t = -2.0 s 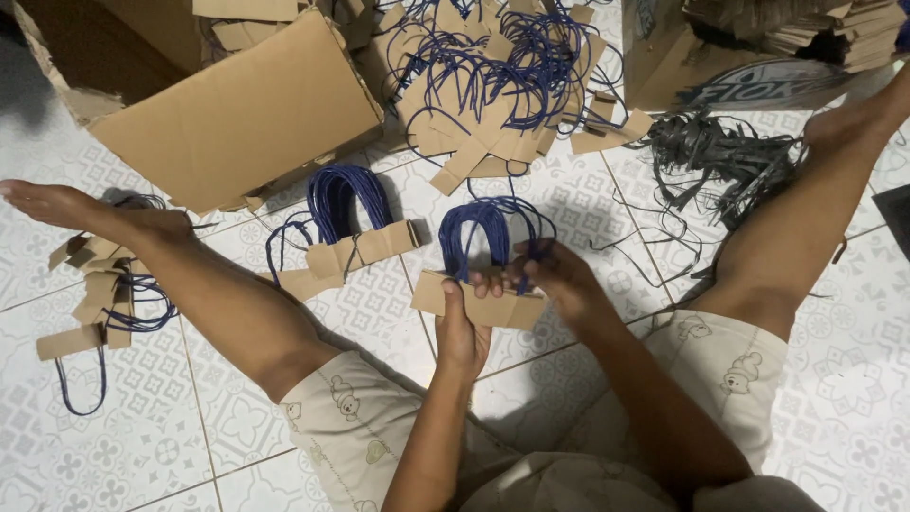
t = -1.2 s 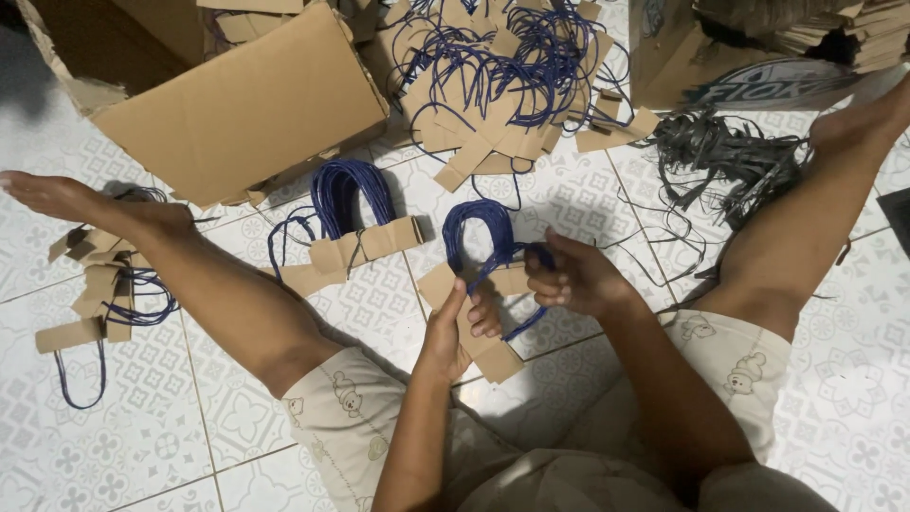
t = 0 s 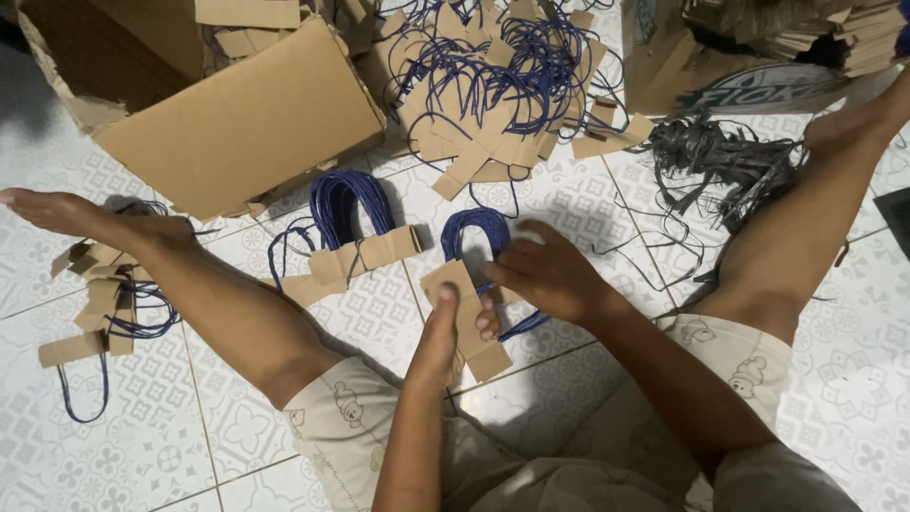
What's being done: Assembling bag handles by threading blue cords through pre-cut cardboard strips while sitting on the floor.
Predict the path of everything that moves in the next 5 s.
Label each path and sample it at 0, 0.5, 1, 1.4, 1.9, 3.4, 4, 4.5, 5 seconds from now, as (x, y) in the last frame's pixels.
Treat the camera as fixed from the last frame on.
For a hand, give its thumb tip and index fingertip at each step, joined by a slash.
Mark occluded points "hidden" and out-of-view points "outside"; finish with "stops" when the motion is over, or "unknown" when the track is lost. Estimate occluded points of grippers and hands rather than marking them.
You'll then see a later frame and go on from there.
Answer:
cardboard strip handle with blue cord: (473, 317) (478, 312) (486, 300) (502, 327) (457, 300) (476, 325) (472, 305) (488, 279) (487, 280)
left hand: (438, 282)/(483, 305) (417, 283)/(510, 291) (504, 321)/(520, 317) (511, 321)/(531, 329) (408, 273)/(437, 287) (441, 291)/(455, 308) (435, 273)/(453, 288) (475, 285)/(424, 255) (484, 286)/(488, 251)
right hand: (495, 276)/(485, 267) (511, 276)/(483, 239) (489, 308)/(466, 265) (482, 321)/(488, 319) (555, 241)/(570, 201) (541, 238)/(550, 272) (521, 291)/(505, 262) (524, 278)/(526, 259) (516, 278)/(507, 259)

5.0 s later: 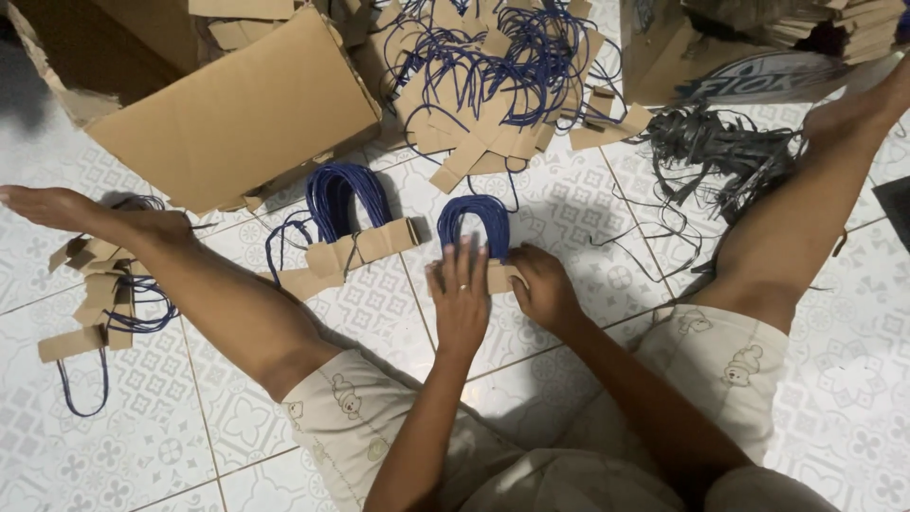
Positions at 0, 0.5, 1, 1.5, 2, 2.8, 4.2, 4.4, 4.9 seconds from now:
cardboard strip handle with blue cord: hidden hidden hidden hidden hidden (503, 151) (503, 151) (501, 160) (540, 192)
left hand: (480, 284)/(484, 248) (488, 277)/(478, 256) (496, 290)/(485, 258) (497, 298)/(484, 260) (498, 300)/(485, 258) (506, 301)/(489, 261) (500, 314)/(469, 255) (507, 306)/(490, 255) (527, 310)/(485, 251)
right hand: (512, 275)/(503, 257) (507, 295)/(511, 247) (519, 287)/(512, 257) (520, 291)/(512, 256) (526, 287)/(516, 254) (508, 310)/(501, 262) (524, 258)/(519, 233) (517, 238)/(510, 211) (580, 150)/(583, 149)

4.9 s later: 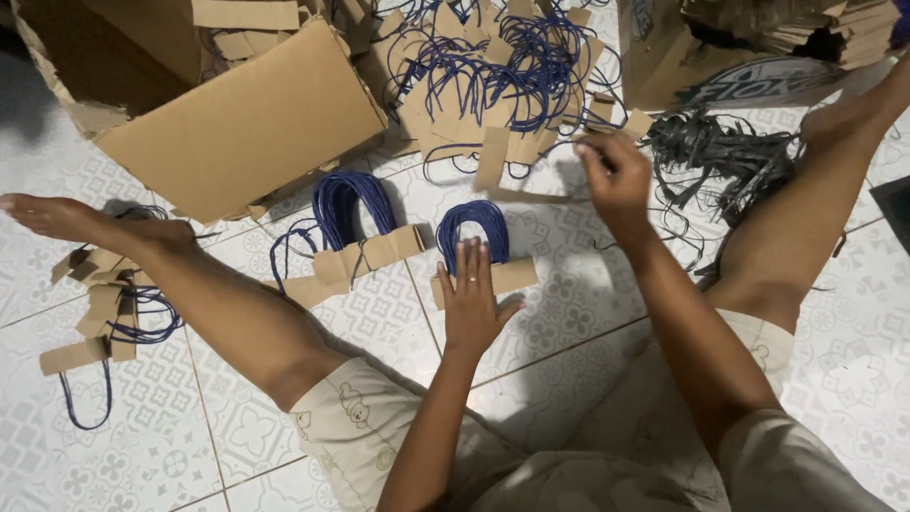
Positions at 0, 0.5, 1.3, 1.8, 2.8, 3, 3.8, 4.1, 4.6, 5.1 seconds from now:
cardboard strip handle with blue cord: (537, 188) (513, 296) (481, 274) (479, 278) hidden hidden hidden hidden hidden hidden
cardboard strip handle with blue cord: (491, 159) (491, 159) (491, 159) (491, 159) (485, 148) (466, 184) (480, 278) (481, 279) (482, 277) hidden
left hand: (527, 306)/(484, 248) (501, 287)/(490, 289) (465, 282)/(434, 262) (513, 299)/(482, 254) (510, 293)/(482, 260) (522, 305)/(482, 244) (453, 285)/(441, 282) (507, 287)/(490, 264) (497, 306)/(483, 261) (491, 295)/(479, 261)
right hand: (576, 146)/(578, 145) (562, 213)/(556, 214) (512, 271)/(511, 257) (509, 273)/(506, 264) (509, 166)/(517, 162) (548, 200)/(554, 211) (513, 289)/(510, 269) (509, 290)/(503, 272) (513, 296)/(509, 251) (518, 287)/(510, 258)

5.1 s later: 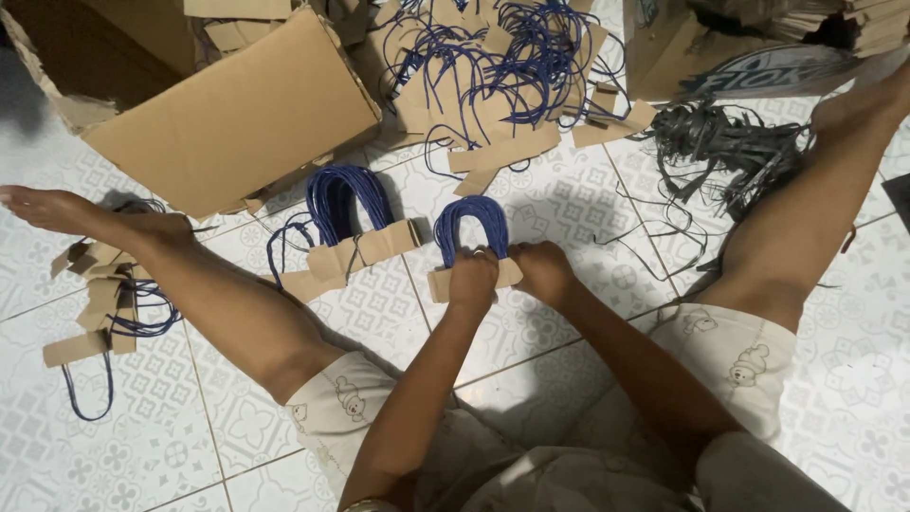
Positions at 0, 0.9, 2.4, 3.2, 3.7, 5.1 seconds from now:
cardboard strip handle with blue cord: (503, 148) (503, 148) (508, 180) (486, 187) (490, 285) (489, 300)
left hand: (493, 292)/(481, 258) (509, 291)/(481, 261) (515, 295)/(485, 261) (525, 301)/(488, 250) (506, 286)/(500, 285) (417, 297)/(455, 289)
right hand: (520, 285)/(513, 255) (500, 313)/(496, 237) (504, 205)/(498, 182) (485, 205)/(478, 175) (503, 302)/(496, 268) (520, 291)/(528, 257)

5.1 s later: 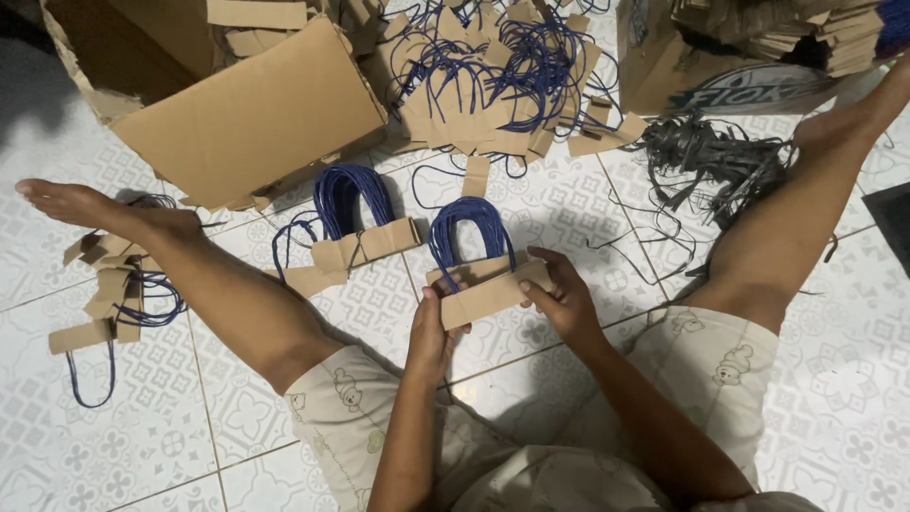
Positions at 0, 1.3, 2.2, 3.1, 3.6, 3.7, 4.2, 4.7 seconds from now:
cardboard strip handle with blue cord: (492, 290) (498, 301) (498, 305) (498, 304) (482, 274) stops
left hand: (421, 288)/(457, 281) (472, 300)/(489, 291) (438, 292)/(465, 293) (474, 302)/(471, 288) (458, 270)/(450, 267) (457, 268)/(447, 262) (493, 293)/(484, 246) (491, 300)/(478, 257)
right hand: (521, 282)/(529, 251) (528, 271)/(535, 271) (531, 268)/(536, 270) (523, 280)/(528, 276) (508, 265)/(511, 258) (500, 265)/(503, 258) (497, 269)/(502, 261) (522, 292)/(514, 252)

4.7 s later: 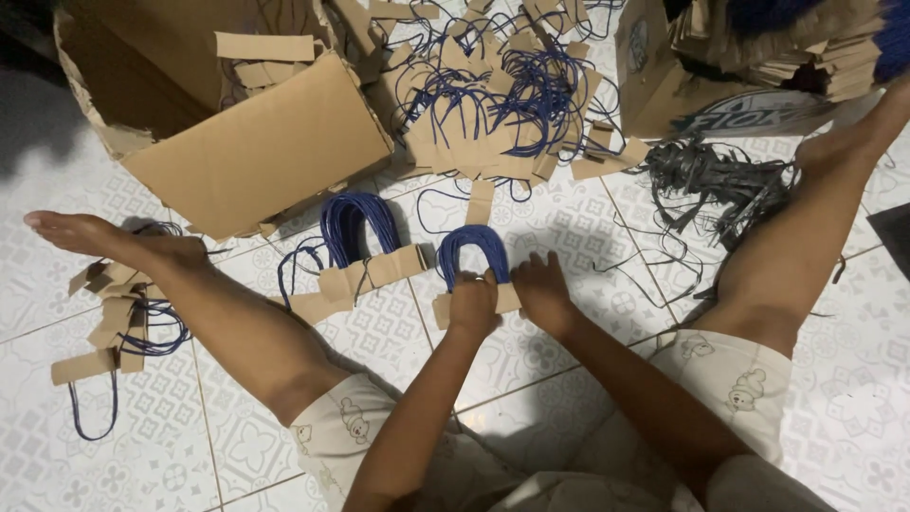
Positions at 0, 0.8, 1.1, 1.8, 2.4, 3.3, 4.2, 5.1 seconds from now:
left hand: (496, 322)/(482, 280) (502, 314)/(487, 289) (502, 315)/(490, 285) (503, 318)/(487, 284) (504, 319)/(488, 285) (503, 313)/(488, 283) (502, 312)/(484, 280) (515, 319)/(486, 286)
right hand: (527, 314)/(519, 275) (470, 274)/(473, 273) (472, 256)/(467, 252) (448, 255)/(456, 258) (471, 250)/(460, 224) (485, 257)/(502, 248) (579, 297)/(598, 308) (499, 306)/(505, 273)

